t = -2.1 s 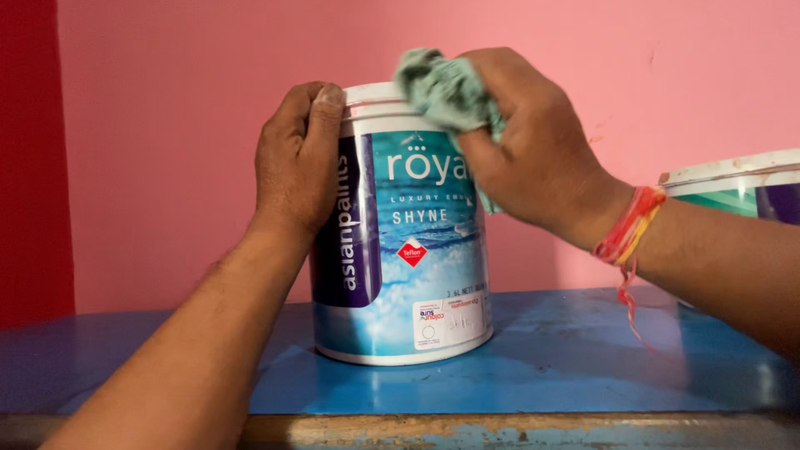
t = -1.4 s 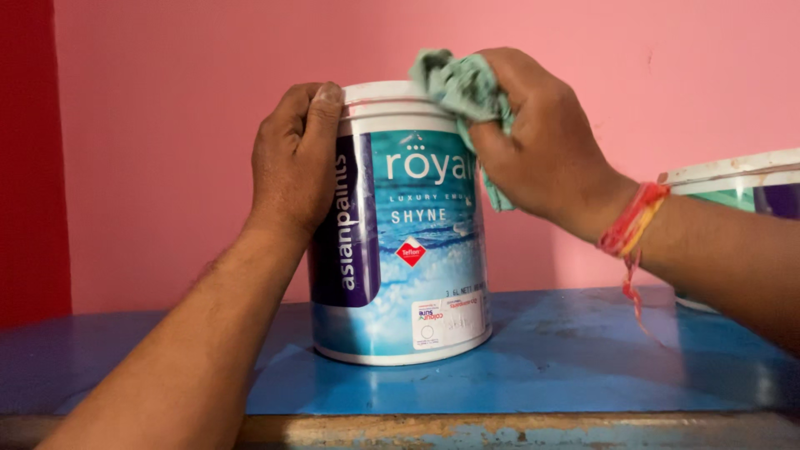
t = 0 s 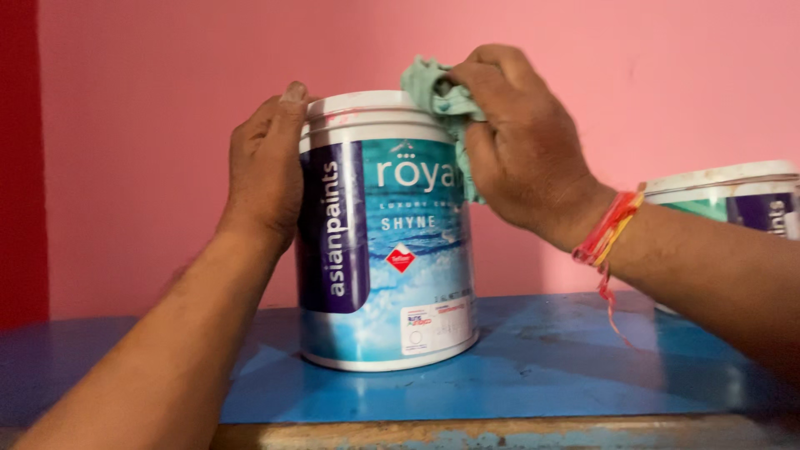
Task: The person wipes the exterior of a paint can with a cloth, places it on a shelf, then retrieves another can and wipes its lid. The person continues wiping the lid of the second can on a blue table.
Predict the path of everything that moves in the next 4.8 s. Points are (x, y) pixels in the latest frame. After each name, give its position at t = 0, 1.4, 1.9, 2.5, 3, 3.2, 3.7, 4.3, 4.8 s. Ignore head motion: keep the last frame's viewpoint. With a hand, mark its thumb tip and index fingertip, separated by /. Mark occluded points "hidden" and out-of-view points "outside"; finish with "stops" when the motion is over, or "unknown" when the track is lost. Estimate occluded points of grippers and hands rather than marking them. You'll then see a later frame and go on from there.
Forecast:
blue Asian Paints Royale paint can: (386, 233) (384, 239) (380, 238) (377, 238) (378, 240) (380, 241) (379, 240) (374, 242) (369, 242)
light green cloth: (442, 100) (468, 81) (450, 129) (448, 138) (449, 146) (493, 82) (447, 109) (396, 155) (403, 153)
left hand: (295, 91)/(328, 115) (342, 109)/(343, 103) (338, 111)/(339, 108) (337, 113)/(338, 109) (339, 114)/(338, 111) (342, 116)/(341, 112) (339, 113)/(335, 109) (311, 100)/(333, 108) (302, 101)/(328, 110)
right hand: (479, 117)/(454, 81) (487, 105)/(478, 67) (489, 127)/(454, 91) (481, 128)/(481, 38) (474, 127)/(467, 99) (522, 77)/(521, 46) (444, 146)/(475, 89) (406, 204)/(400, 117) (408, 196)/(400, 109)

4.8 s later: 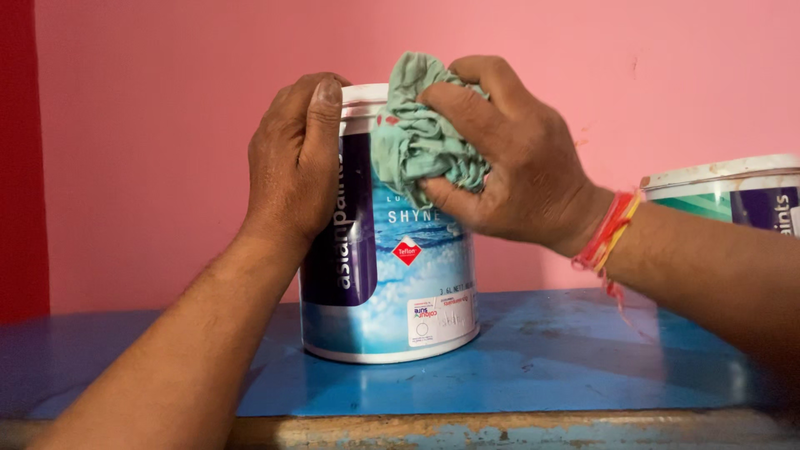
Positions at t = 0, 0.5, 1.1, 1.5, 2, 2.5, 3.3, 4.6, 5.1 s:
light green cloth: (425, 135) (412, 149) (385, 203) (387, 205) (400, 196) (409, 174) (393, 209) (407, 174) (431, 146)
left hand: (325, 83)/(345, 94) (322, 82)/(345, 95) (321, 85)/(340, 101) (322, 85)/(339, 99) (328, 88)/(343, 105) (325, 88)/(337, 102) (331, 87)/(345, 103) (346, 95)/(351, 103) (348, 96)/(353, 104)
right hand: (428, 179)/(424, 90) (417, 197)/(409, 114) (410, 246)/(389, 177) (406, 242)/(389, 177) (400, 229)/(389, 163) (413, 209)/(402, 134) (404, 250)/(384, 177) (408, 216)/(395, 136) (425, 177)/(422, 91)

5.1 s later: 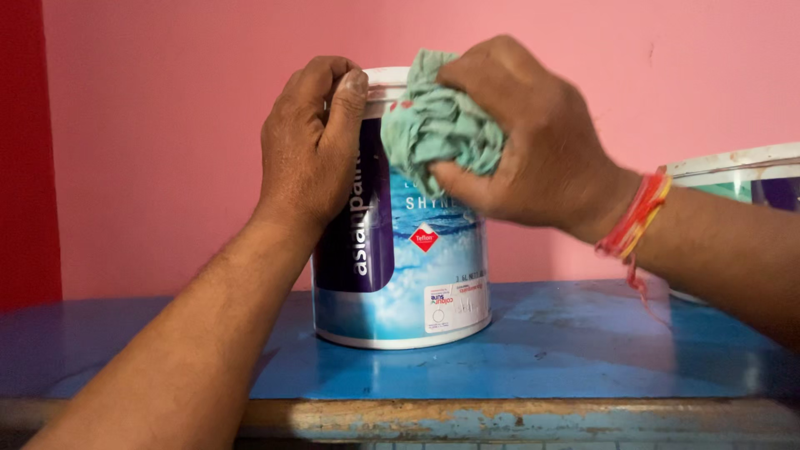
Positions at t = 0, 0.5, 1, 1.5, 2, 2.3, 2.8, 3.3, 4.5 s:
blue Asian Paints Royale paint can: (400, 210) (404, 209) (404, 212) (405, 210) (427, 209) (427, 212) (415, 215) (406, 211) (400, 210)
light green cloth: (438, 125) (415, 160) (395, 212) (425, 157) (463, 146) (444, 185) (446, 149) (447, 126) (399, 190)
left hand: (356, 78)/(360, 88) (356, 72)/(362, 83) (354, 71)/(362, 83) (355, 64)/(363, 77) (337, 68)/(360, 82) (332, 77)/(356, 99) (318, 79)/(339, 101) (308, 75)/(331, 105) (301, 76)/(323, 98)
right hand: (431, 158)/(429, 69) (426, 204)/(415, 113) (419, 257)/(388, 183) (437, 204)/(422, 113) (461, 186)/(456, 96) (442, 225)/(428, 141) (444, 193)/(434, 101) (441, 167)/(440, 74) (404, 237)/(383, 154)

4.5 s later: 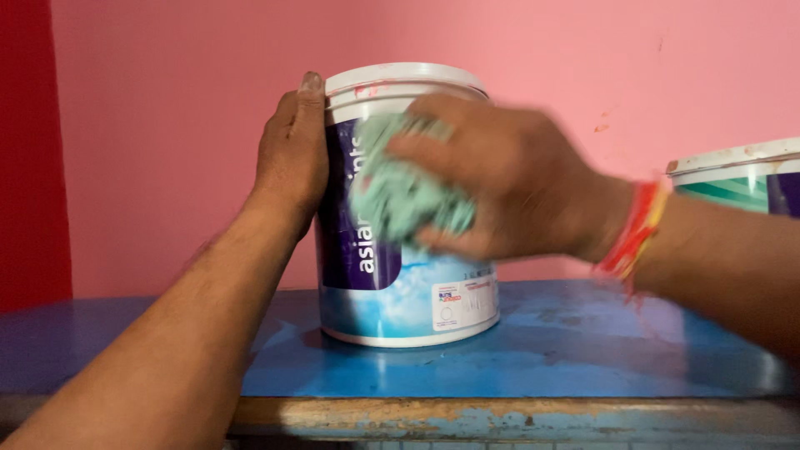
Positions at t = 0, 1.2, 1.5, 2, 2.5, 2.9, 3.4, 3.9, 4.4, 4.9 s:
blue Asian Paints Royale paint can: (408, 206) (541, 219) (542, 226) (464, 206) outside hidden hidden outside outside outside
light green cloth: (405, 185) (618, 119) (612, 138) (553, 105) (13, 33) outside hidden outside outside outside
left hand: (311, 79)/(332, 100) (470, 113)/(460, 139) (520, 138)/(452, 129) (439, 100)/(345, 82) outside unknown
right hand: (410, 231)/(389, 150) (612, 119)/(598, 118) (603, 140)/(594, 145) (542, 104)/(535, 94) outside unknown

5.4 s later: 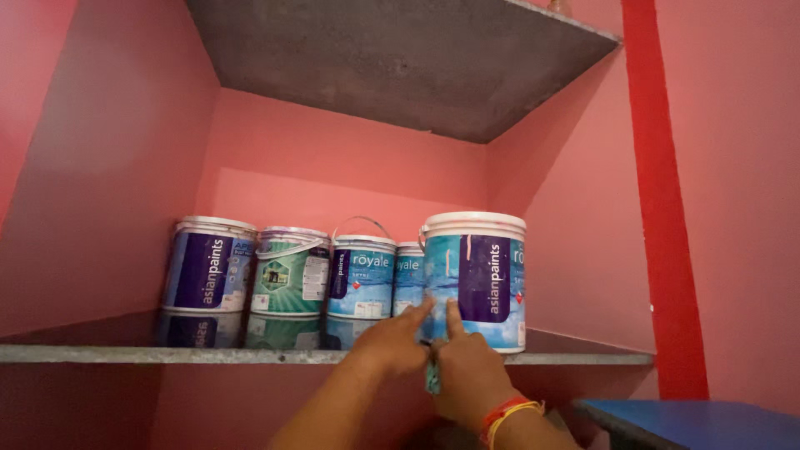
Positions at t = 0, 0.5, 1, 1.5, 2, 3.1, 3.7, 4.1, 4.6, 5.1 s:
blue Asian Paints Royale paint can: (475, 283) (455, 274) (427, 270) (447, 273) (434, 273) (442, 283) (444, 282) (448, 286) (457, 285) (444, 284)
light green cloth: (432, 373) (415, 368) (398, 367) (413, 365) (408, 371) (441, 314) (450, 316) (452, 317) (449, 319) (454, 312)
left hand: (430, 351)/(427, 298) (405, 345)/(407, 299) (394, 342)/(402, 305) (407, 345)/(404, 308) (401, 343)/(397, 329) (428, 338)/(431, 333) (433, 340)/(434, 334) (433, 341)/(434, 332) (432, 338)/(437, 325) (440, 341)/(440, 335)
right hand: (437, 380)/(431, 348) (429, 386)/(431, 360) (402, 372)/(404, 352) (421, 369)/(422, 351) (410, 372)/(412, 356) (440, 321)/(436, 286) (444, 324)/(456, 308) (448, 326)/(454, 304) (441, 322)/(455, 300) (448, 323)/(453, 291)

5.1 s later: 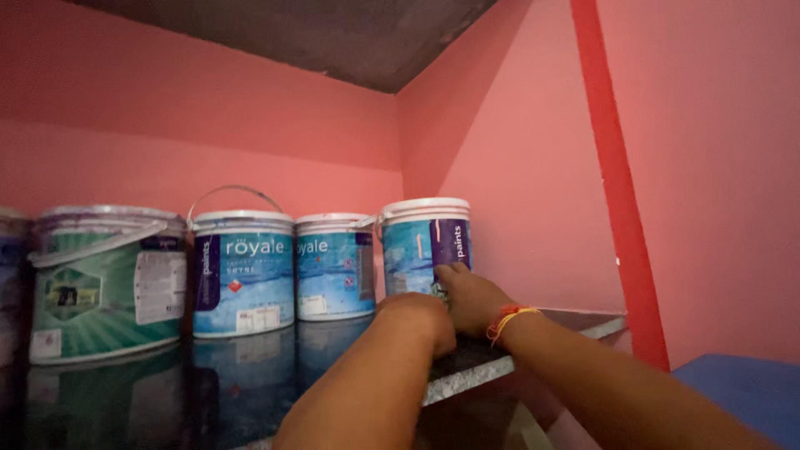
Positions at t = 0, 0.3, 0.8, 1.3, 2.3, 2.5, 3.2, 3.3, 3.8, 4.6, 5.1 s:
blue Asian Paints Royale paint can: (428, 260) (444, 254) (426, 255) (433, 272) (425, 256) (419, 259) (415, 255) stops
light green cloth: (441, 297) (445, 294) (451, 289) (457, 284) (439, 309) (434, 302) (441, 286) (428, 285) hidden hidden hidden
left hand: (436, 343)/(428, 333) (439, 350)/(435, 336) (432, 354)/(429, 347) (407, 306)/(395, 301) (414, 332)/(412, 325) (411, 332)/(410, 326) (399, 280)/(400, 272) (396, 290)/(395, 284) (389, 291)/(385, 291) (391, 289)/(392, 287) (390, 281)/(418, 272)
right hand: (436, 314)/(436, 269) (436, 320)/(435, 297) (435, 311)/(432, 288) (449, 289)/(433, 274) (440, 309)/(423, 281) (439, 305)/(424, 282) (440, 278)/(438, 270) (435, 279)/(433, 268) (450, 306)/(432, 260) (428, 284)/(407, 267) (442, 295)/(410, 276)

